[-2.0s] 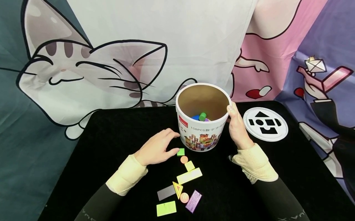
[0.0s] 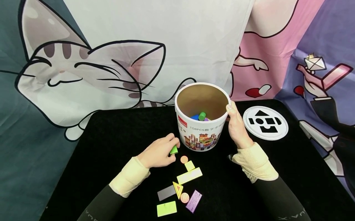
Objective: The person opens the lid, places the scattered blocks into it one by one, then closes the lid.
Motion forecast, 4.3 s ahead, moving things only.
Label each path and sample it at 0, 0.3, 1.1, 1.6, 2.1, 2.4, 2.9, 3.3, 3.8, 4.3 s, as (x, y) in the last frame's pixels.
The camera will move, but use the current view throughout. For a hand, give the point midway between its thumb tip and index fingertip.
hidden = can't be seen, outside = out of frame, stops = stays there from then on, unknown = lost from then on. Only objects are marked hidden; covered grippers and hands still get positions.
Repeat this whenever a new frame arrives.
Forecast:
green cube block: (174, 150) (172, 147) (164, 118) (172, 102) (188, 99) (197, 98) (204, 103) (203, 105) hidden hidden
left hand: (175, 152) (173, 148) (165, 118) (174, 101) (190, 97) (199, 97) (207, 102) (208, 102) (207, 109) (195, 115)

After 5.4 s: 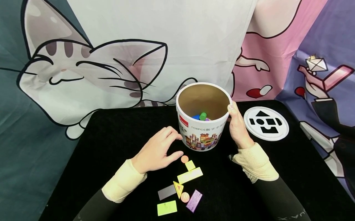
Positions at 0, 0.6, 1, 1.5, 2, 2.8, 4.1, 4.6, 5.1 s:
orange cylinder block: (185, 159) (185, 159) (185, 160) (184, 160) (182, 161) (182, 158) (174, 130) (178, 113) (190, 105)
left hand: (182, 146) (185, 158) (185, 162) (183, 164) (181, 164) (182, 160) (177, 133) (181, 114) (191, 105)

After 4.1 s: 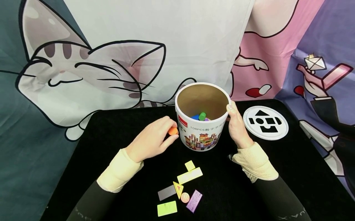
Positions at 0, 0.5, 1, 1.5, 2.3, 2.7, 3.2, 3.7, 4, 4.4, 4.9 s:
orange cylinder block: (173, 131) (176, 114) (188, 105) (195, 104) (198, 105) (199, 106) hidden hidden hidden hidden hidden
left hand: (176, 134) (180, 115) (190, 105) (197, 103) (200, 104) (202, 105) (203, 106) (195, 116) (191, 128) (191, 146) (193, 159)

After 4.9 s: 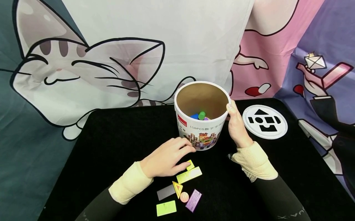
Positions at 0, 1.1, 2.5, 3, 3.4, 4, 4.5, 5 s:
yellow cube block: (190, 165) (189, 166) (189, 165) (190, 160) (190, 156) (186, 143) (185, 122) (186, 103)
left hand: (192, 158) (191, 168) (190, 166) (192, 162) (192, 158) (189, 144) (189, 121) (189, 103)

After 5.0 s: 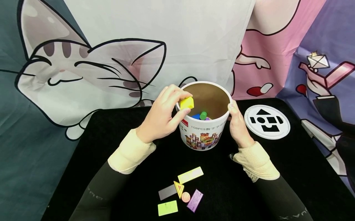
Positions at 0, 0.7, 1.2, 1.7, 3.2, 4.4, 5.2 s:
yellow cube block: (187, 103) (190, 98) (193, 98) (193, 100) hidden hidden hidden
left hand: (190, 103) (194, 98) (196, 98) (196, 99) (182, 126) (184, 193) (181, 197)

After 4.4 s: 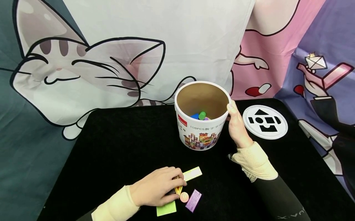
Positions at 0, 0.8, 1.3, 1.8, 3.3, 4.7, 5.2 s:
yellow triangle block: (178, 190) (177, 193) (177, 193) (178, 192) (178, 132) (193, 103) (195, 104)
left hand: (182, 193) (180, 197) (178, 194) (177, 194) (181, 132) (195, 101) (196, 102)

